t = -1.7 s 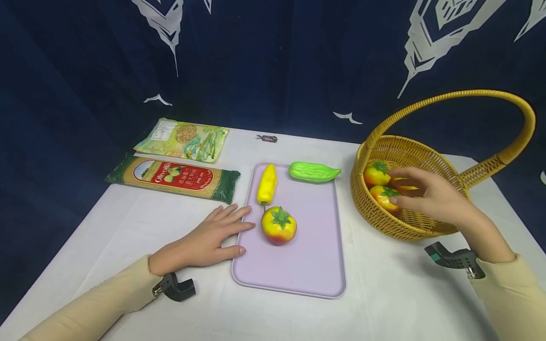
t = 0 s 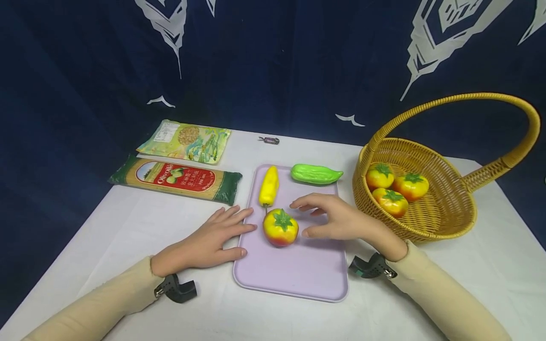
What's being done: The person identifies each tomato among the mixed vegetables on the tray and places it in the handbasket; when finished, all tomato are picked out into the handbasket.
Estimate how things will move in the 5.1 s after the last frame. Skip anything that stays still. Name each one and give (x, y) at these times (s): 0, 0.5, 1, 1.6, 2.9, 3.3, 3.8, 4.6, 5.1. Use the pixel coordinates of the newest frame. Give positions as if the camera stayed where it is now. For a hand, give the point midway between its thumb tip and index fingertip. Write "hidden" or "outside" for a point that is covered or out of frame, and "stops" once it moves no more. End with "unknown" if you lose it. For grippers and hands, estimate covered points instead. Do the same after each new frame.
yellow-red tomato with green top: (281, 227) (281, 227) (280, 227) (280, 228) (280, 227) (280, 227) (285, 221) (332, 208) (382, 196)
right hand: (304, 220) (288, 225) (283, 228) (282, 228) (283, 226) (283, 226) (288, 221) (334, 207) (385, 195)

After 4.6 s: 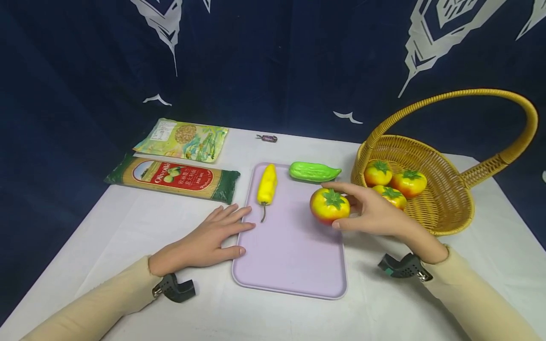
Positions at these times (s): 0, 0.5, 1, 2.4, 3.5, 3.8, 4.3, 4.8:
yellow-red tomato with green top: (330, 207) (380, 194) (406, 193) (430, 201) (420, 205) (417, 206) stops
right hand: (333, 205) (383, 192) (410, 191) (431, 197) (422, 204) (419, 205) stops

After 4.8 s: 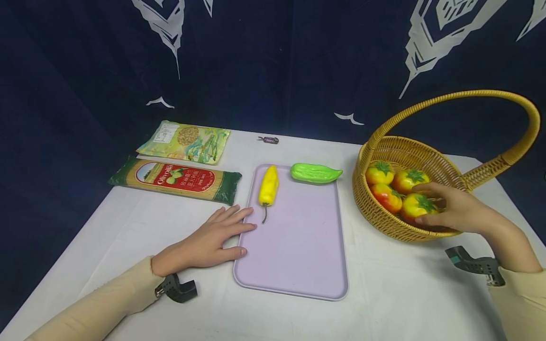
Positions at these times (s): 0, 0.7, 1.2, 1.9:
right hand: (418, 205) (422, 202) (424, 201) (432, 193)

